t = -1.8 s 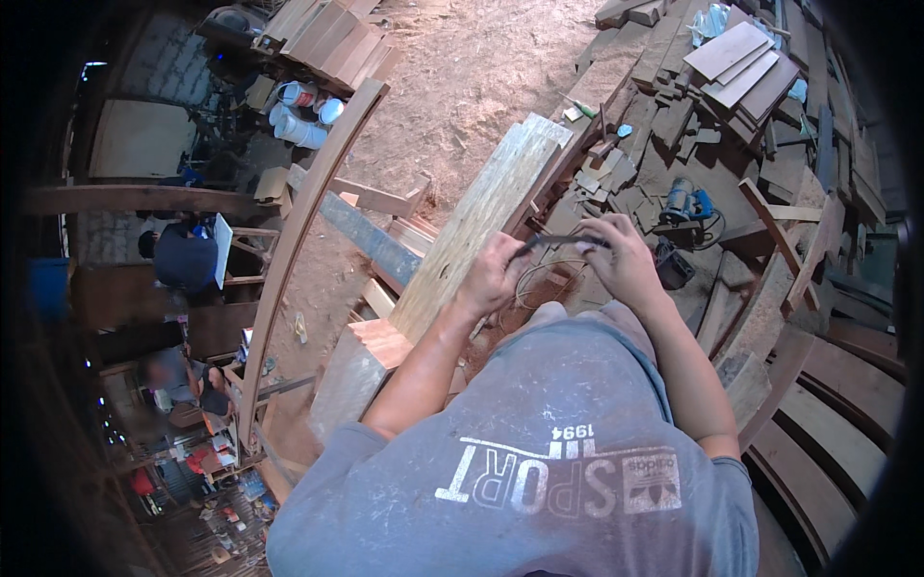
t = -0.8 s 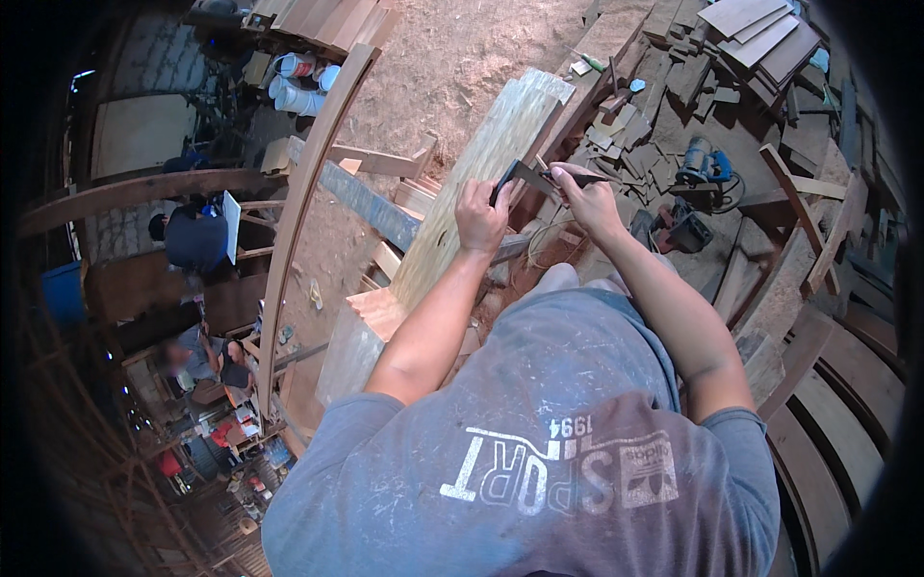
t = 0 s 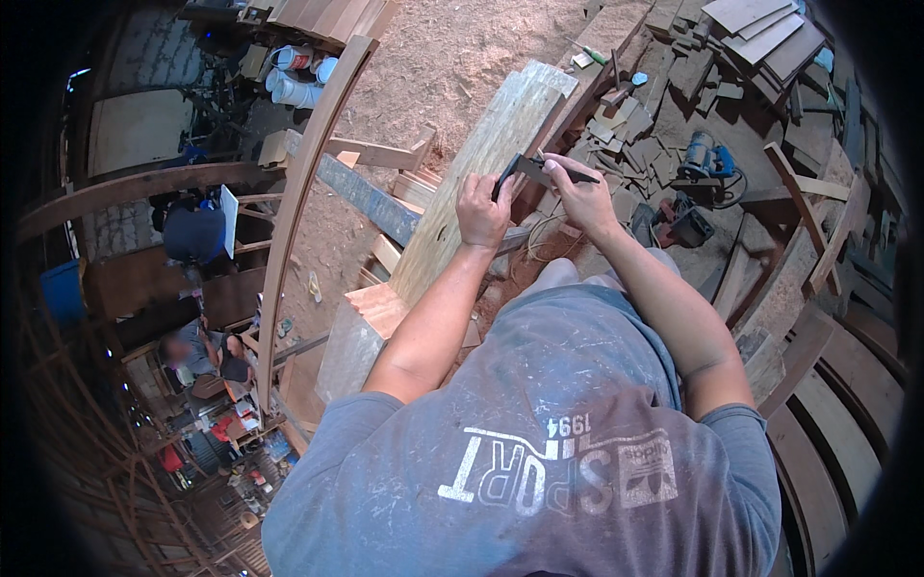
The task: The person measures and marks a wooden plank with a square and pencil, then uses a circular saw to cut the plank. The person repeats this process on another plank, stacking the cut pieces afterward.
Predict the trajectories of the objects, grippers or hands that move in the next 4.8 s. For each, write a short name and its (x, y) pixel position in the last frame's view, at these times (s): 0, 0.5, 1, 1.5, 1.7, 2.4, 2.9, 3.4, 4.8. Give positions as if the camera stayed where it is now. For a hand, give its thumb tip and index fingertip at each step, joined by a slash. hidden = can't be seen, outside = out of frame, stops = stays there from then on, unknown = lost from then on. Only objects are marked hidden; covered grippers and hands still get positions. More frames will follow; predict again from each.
metal try square with black handle: (525, 167) (525, 167) (522, 164) (479, 108) (468, 120) (476, 136) (476, 136) (476, 135) (716, 413)
black marking pencil: (573, 173) (571, 174) (562, 170) (639, 181) (642, 200) (615, 178) (565, 149) (557, 157) (717, 418)
left hand: (511, 181)/(499, 180) (511, 181)/(501, 180) (512, 180)/(502, 179) (460, 159)/(453, 161) (483, 170)/(462, 160) (530, 194)/(528, 169) (529, 192)/(528, 168) (530, 194)/(528, 171) (511, 202)/(465, 152)
right hand: (550, 164)/(546, 159) (549, 165)/(544, 158) (546, 163)/(540, 157) (622, 164)/(609, 149) (627, 181)/(615, 167) (595, 169)/(589, 160) (545, 147)/(541, 140) (535, 153)/(532, 147) (702, 421)/(725, 412)

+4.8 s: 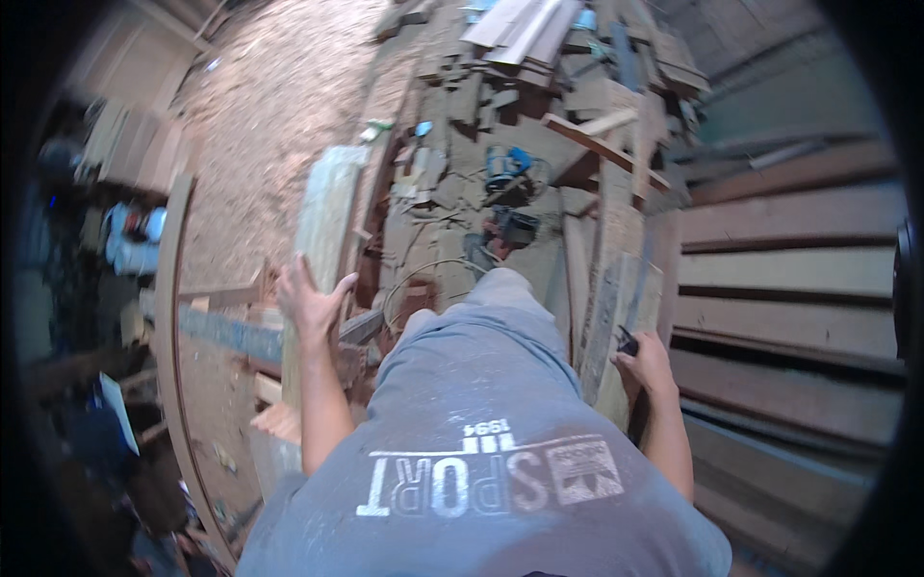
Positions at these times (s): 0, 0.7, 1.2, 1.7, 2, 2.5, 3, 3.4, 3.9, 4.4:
pale weathered wooden plank: (319, 252) (318, 269) (320, 270) (322, 263) (322, 263) (322, 226) (327, 228) (327, 234) (334, 224) (334, 224)
triangular wooden saw guide: (614, 150) (614, 150) (614, 150) (614, 150) (614, 150) (614, 150) (611, 157) (540, 109) (340, 201) (339, 183)
left hand: (352, 279)/(298, 252) (348, 288)/(302, 260) (350, 293)/(303, 263) (349, 296)/(303, 266) (353, 282)/(308, 252) (358, 235)/(316, 205) (359, 232)/(317, 203) (362, 225)/(316, 205) (294, 230)/(283, 227) (328, 219)/(291, 219)
right hand: (620, 354)/(634, 335) (441, 203)/(444, 197) (361, 174)/(370, 170) (360, 174)/(368, 173) (366, 160)/(372, 161) (568, 131)/(579, 126) (634, 191)/(654, 183) (575, 142)/(581, 115) (434, 209)/(406, 178) (417, 200)/(394, 166)

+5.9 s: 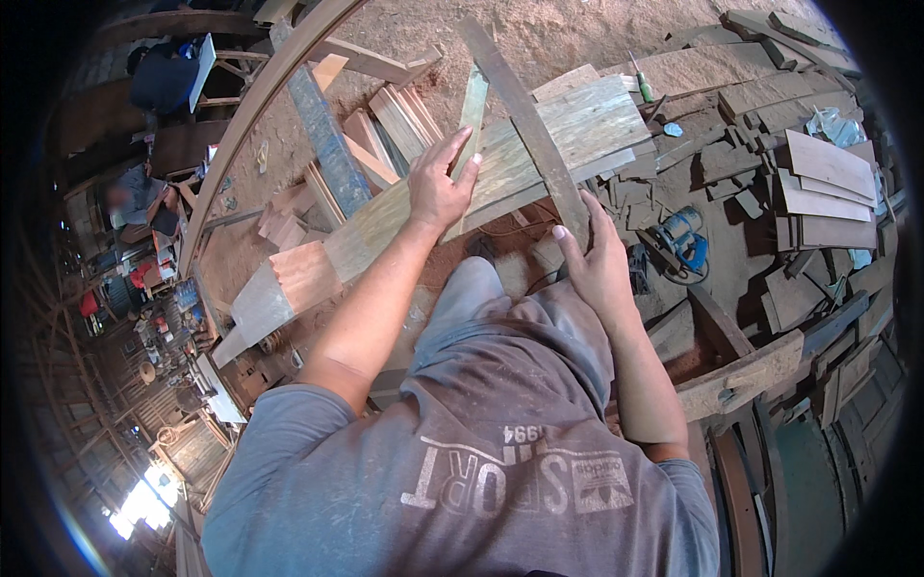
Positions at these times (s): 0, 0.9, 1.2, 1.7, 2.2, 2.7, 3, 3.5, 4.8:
triangular wooden saw guide: (530, 133) (394, 140) (420, 158) (526, 132) (547, 119) (542, 107) (538, 106) (538, 104) (531, 93)
red circular saw: hidden (631, 265) (618, 261) (663, 264) (689, 279) (631, 235) (625, 232) (619, 218) (591, 152)
left hand: (479, 158)/(470, 129) (391, 182)/(383, 153) (410, 178)/(407, 148) (471, 161)/(468, 132) (490, 153)/(487, 125) (492, 151)/(491, 125) stops
right hand: (570, 230)/(589, 195) (593, 251)/(599, 251) (612, 273)/(630, 264) (666, 279)/(676, 266) (710, 297)/(718, 271) (647, 250)/(661, 233) (636, 247)/(644, 229) (627, 229)/(633, 210) (593, 151)/(599, 140)

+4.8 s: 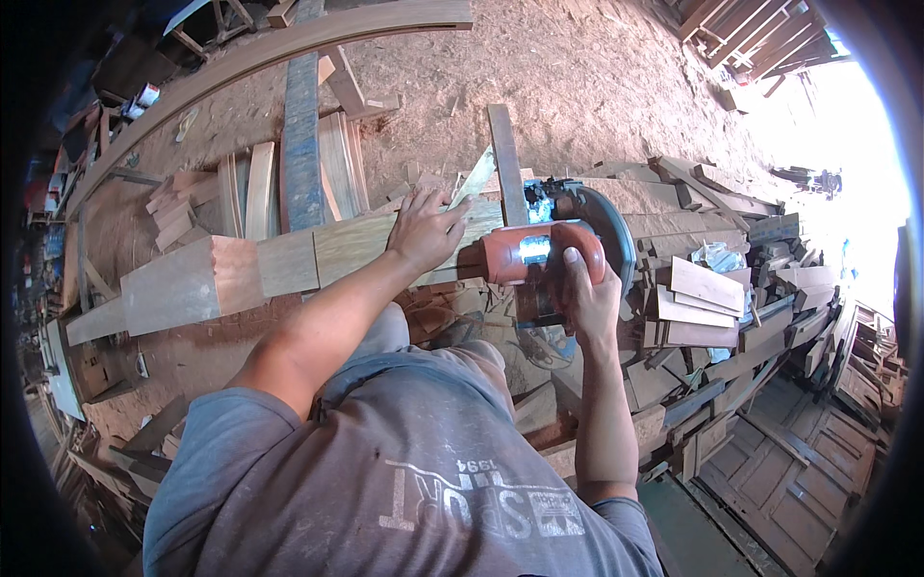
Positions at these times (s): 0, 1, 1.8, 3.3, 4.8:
pale weathered wooden plank: (455, 231) (455, 231) (455, 231) (455, 231) (445, 258)
triangular wooden saw guide: (508, 185) (507, 189) (449, 211) (639, 394) hidden
red circular saw: (563, 251) (567, 257) (487, 364) (551, 377) hidden
left hand: (462, 223)/(470, 203) (460, 218)/(469, 200) (416, 209)/(431, 186) (455, 232)/(451, 181) (474, 302)/(496, 237)
right hand: (569, 251)/(566, 243) (587, 256)/(582, 252) (501, 355)/(499, 363) (613, 423)/(596, 415) (575, 254)/(571, 248)

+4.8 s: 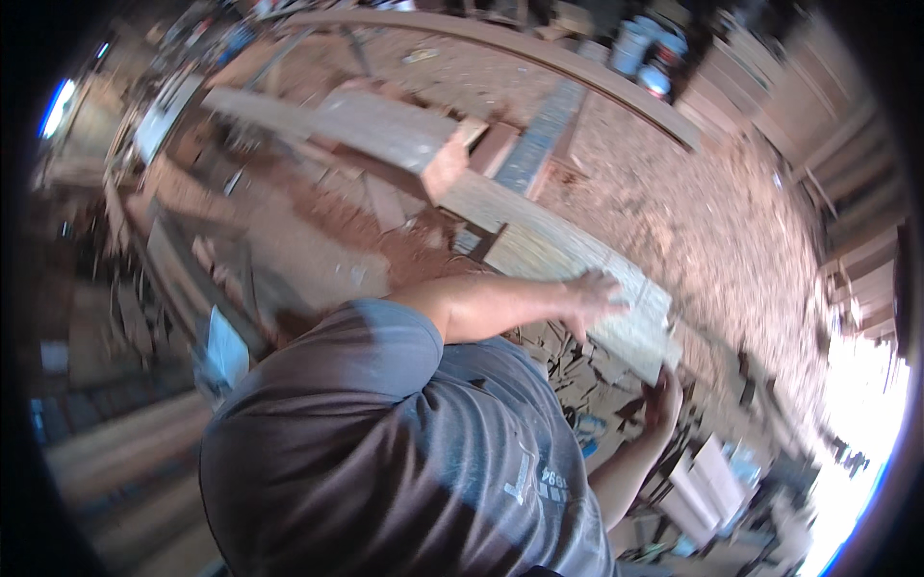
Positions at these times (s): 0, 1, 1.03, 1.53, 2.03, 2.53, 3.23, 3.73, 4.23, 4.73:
pale weathered wooden plank: (580, 296) (408, 267) (406, 265) (385, 205) (390, 183) (405, 143) (436, 142) (430, 141) stops
left hand: (576, 342)/(625, 307) (371, 279)/(387, 234) (369, 270)/(377, 232) (372, 318)/(374, 329) (335, 273)/(338, 276) (325, 231)/(322, 236) (313, 201)/(305, 201) (311, 205)/(303, 206) stops
right hand: (664, 363)/(661, 359) (419, 265)/(446, 280) (416, 262)/(444, 275) (380, 206)/(394, 221) (389, 184)/(405, 198) (398, 181)/(409, 176) (437, 152)/(450, 158) (432, 146)/(442, 149) (428, 147)/(446, 142) (428, 145)/(440, 146)

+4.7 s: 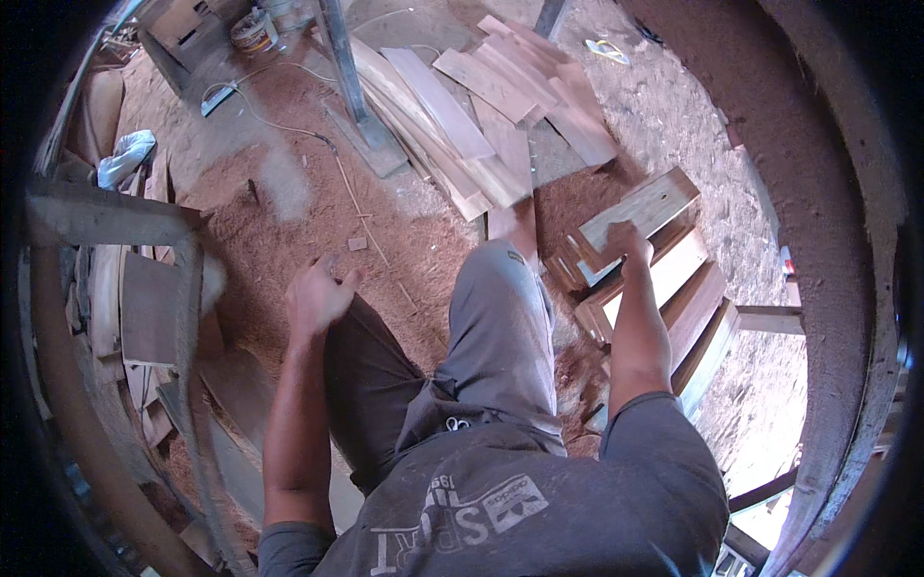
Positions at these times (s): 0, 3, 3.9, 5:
black marking pencil: hidden hidden (661, 246) (649, 230)
pale weathered wooden plank: (635, 218) (628, 248) stops
right hand: (615, 225)/(622, 229) outside (654, 230)/(648, 231) (643, 221)/(641, 221)

